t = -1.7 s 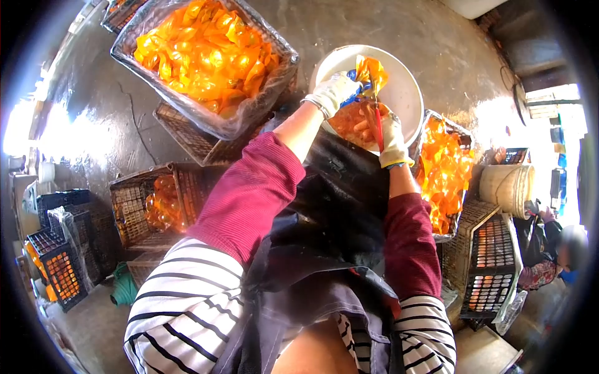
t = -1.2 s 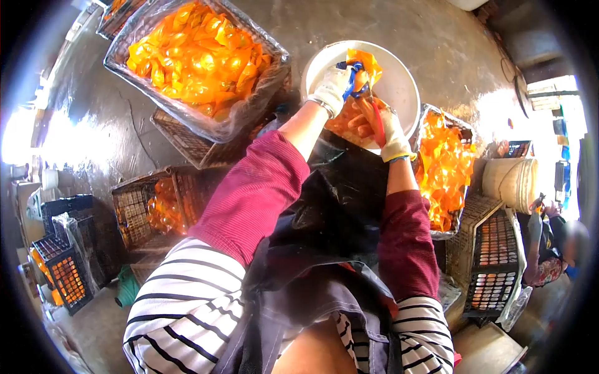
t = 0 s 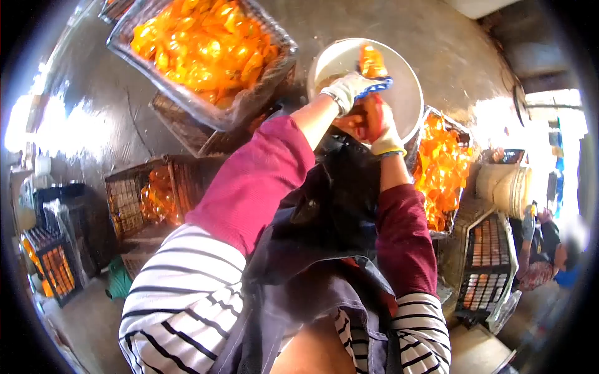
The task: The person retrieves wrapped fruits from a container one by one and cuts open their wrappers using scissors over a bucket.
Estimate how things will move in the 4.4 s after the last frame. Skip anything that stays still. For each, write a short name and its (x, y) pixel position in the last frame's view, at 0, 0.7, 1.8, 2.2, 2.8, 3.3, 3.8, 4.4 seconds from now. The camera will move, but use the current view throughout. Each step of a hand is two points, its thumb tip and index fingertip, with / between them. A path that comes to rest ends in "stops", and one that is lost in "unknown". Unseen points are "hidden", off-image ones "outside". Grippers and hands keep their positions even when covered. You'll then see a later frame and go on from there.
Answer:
red-handled scissors: (372, 110) (431, 122) (390, 103) (394, 105) (387, 106) (391, 101) (383, 103) (371, 110)
orange plastic fruit packet: hidden hidden (315, 31) (151, 122) hidden hidden hidden hidden
orange plastic fruit packet: hidden hidden hidden hidden hidden hidden (254, 67) (279, 33)
left hand: (390, 87)/(377, 81) (246, 60)/(242, 42) (318, 27)/(321, 27) (144, 121)/(148, 116) (141, 164)/(134, 164) (260, 74)/(245, 68) (261, 78)/(249, 75) (282, 29)/(283, 22)
right hand: (357, 111)/(361, 102) (448, 119)/(434, 98) (395, 94)/(379, 90) (389, 91)/(378, 90) (389, 99)/(377, 95) (396, 93)/(378, 92) (389, 93)/(371, 92) (365, 95)/(358, 90)

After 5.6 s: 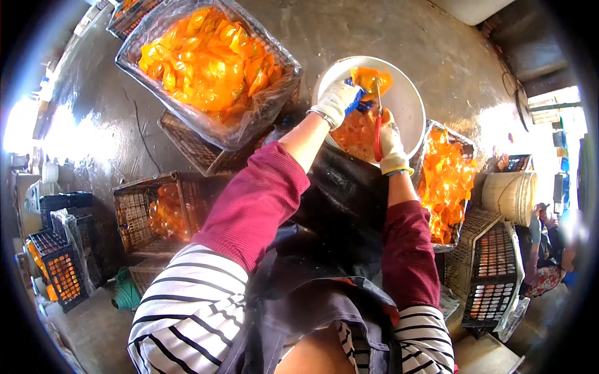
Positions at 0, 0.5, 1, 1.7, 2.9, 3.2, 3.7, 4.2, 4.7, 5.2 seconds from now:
red-handled scissors: (379, 120) (379, 125) (376, 127) (375, 123) (428, 138) (406, 133) (368, 135) (370, 129) (372, 123) (379, 127)
orange plastic fruit packet: (372, 81) (373, 89) (366, 93) (366, 87) hidden hidden hidden hidden hidden hidden
orange plastic fruit packet: hidden hidden hidden hidden hidden (235, 72) (335, 76) (358, 79) (370, 86) (367, 86)
left hand: (358, 91)/(353, 91) (364, 95)/(358, 96) (355, 89)/(350, 85) (362, 77)/(359, 84) (218, 58)/(206, 61) (221, 62)/(232, 57) (331, 59)/(335, 59) (353, 63)/(366, 66) (368, 100)/(356, 92) (362, 76)/(364, 73)
right hand: (370, 117)/(372, 110) (374, 118)/(372, 114) (368, 123)/(367, 124) (366, 117)/(361, 119) (440, 127)/(424, 114) (415, 109)/(400, 103) (355, 129)/(355, 126) (361, 120)/(358, 117) (362, 119)/(367, 116) (370, 116)/(363, 115)

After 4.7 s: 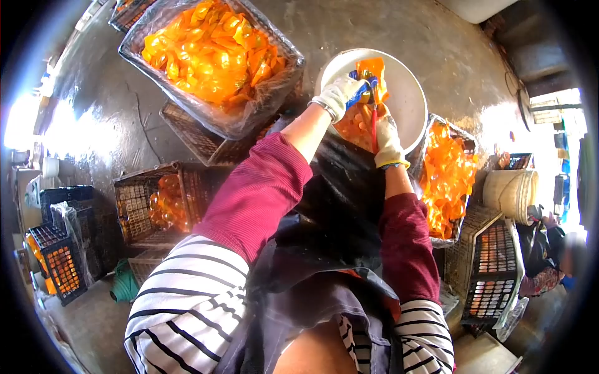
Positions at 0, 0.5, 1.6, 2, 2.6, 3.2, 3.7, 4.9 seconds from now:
red-handled scissors: (374, 114) (382, 117) (388, 118) (391, 107) (437, 139) (416, 134) (411, 134) (380, 110)
orange plastic fruit packet: (373, 78) (370, 77) (394, 77) (404, 67) hidden hidden hidden hidden
orange plastic fruit packet: hidden hidden hidden hidden hidden (227, 67) (230, 61) (355, 72)
left hand: (371, 92)/(359, 84) (365, 67)/(367, 64) (259, 62)/(253, 63) (276, 75)/(264, 68) (265, 79)/(261, 80) (215, 66)/(217, 59) (233, 56)/(234, 44) (349, 43)/(353, 53)
right hand: (365, 109)/(370, 107) (372, 107)/(366, 105) (387, 101)/(372, 99) (393, 83)/(378, 84) (453, 135)/(447, 120) (437, 124)/(423, 118) (425, 112)/(411, 107) (371, 107)/(379, 95)

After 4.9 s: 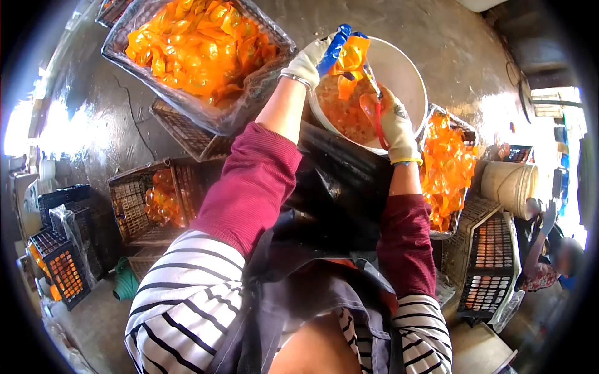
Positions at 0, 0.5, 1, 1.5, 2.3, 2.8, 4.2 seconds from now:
red-handled scissors: (378, 103) (372, 105) (387, 101) (381, 104) (391, 106) (397, 106) (394, 111)
orange plastic fruit packet: (351, 62) (348, 69) (372, 42) (375, 72) (380, 68) (385, 71) (383, 59)
left hand: (344, 31)/(349, 41) (346, 36)/(350, 40) (369, 58)/(369, 48) (364, 80)/(363, 79) (368, 76)/(371, 65) (381, 79)/(373, 76) (376, 48)/(377, 50)
right hand: (368, 99)/(377, 87) (361, 106)/(363, 100) (376, 96)/(371, 91) (379, 97)/(379, 87) (379, 96)/(373, 98) (392, 106)/(400, 94) (383, 102)/(381, 96)

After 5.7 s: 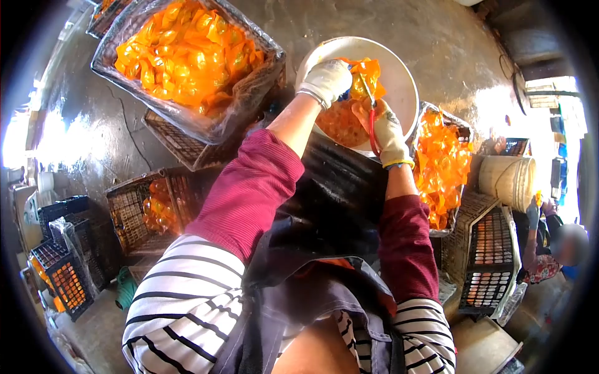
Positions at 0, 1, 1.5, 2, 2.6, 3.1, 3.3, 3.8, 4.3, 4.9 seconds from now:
red-handled scissors: (373, 110) (374, 111) (388, 107) (423, 133) (397, 115) (385, 116) (364, 120) (361, 108) stops
orange plastic fruit packet: (363, 79) (369, 70) (380, 61) hidden hidden hidden hidden hidden hidden hidden
orange plastic fruit packet: hidden hidden hidden hidden hidden (220, 58) (265, 37) (351, 59) (357, 68) (352, 84)
left hand: (345, 76)/(339, 74) (353, 64)/(355, 69) (336, 60)/(338, 47) (228, 61)/(216, 56) (249, 73)/(240, 74) (202, 53)/(209, 50) (262, 37)/(264, 30) (338, 45)/(340, 52) (350, 68)/(344, 55) (331, 73)/(339, 65)
right hand: (366, 107)/(367, 102) (368, 104)/(357, 104) (385, 104)/(379, 96) (444, 127)/(422, 102) (416, 92)/(398, 84) (384, 96)/(370, 93) (376, 100)/(363, 92) (350, 101)/(345, 96) (358, 105)/(354, 101) (361, 107)/(357, 106)

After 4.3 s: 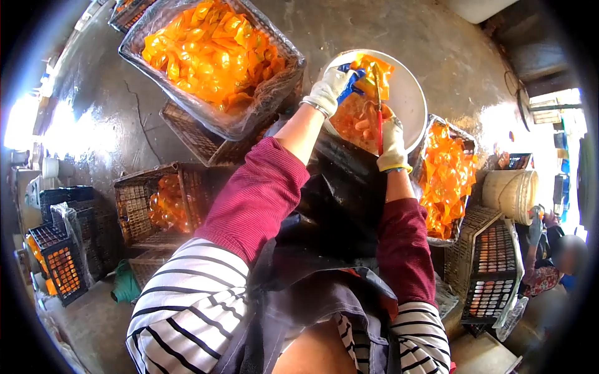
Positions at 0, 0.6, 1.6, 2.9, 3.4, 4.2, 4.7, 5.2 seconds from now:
red-handled scissors: (380, 112) (377, 116) (395, 118) (374, 127) (371, 122) (377, 119) (383, 123) (406, 126)
orange plastic fruit packet: (373, 77) (368, 92) (393, 83) hidden hidden hidden hidden hidden
orange plastic fruit packet: hidden hidden hidden (318, 54) (353, 76) (366, 80) (375, 82) (422, 86)
left hand: (368, 75)/(362, 65) (349, 80)/(357, 73) (368, 70)/(360, 63) (311, 45)/(317, 43) (340, 55)/(352, 59) (363, 83)/(362, 77) (380, 91)/(371, 91) (268, 71)/(250, 63)
right hand: (373, 110)/(369, 107) (374, 115)/(371, 114) (394, 110)/(395, 104) (365, 117)/(363, 111) (361, 116)/(358, 116) (365, 110)/(361, 114) (377, 109)/(369, 108) (410, 108)/(393, 103)

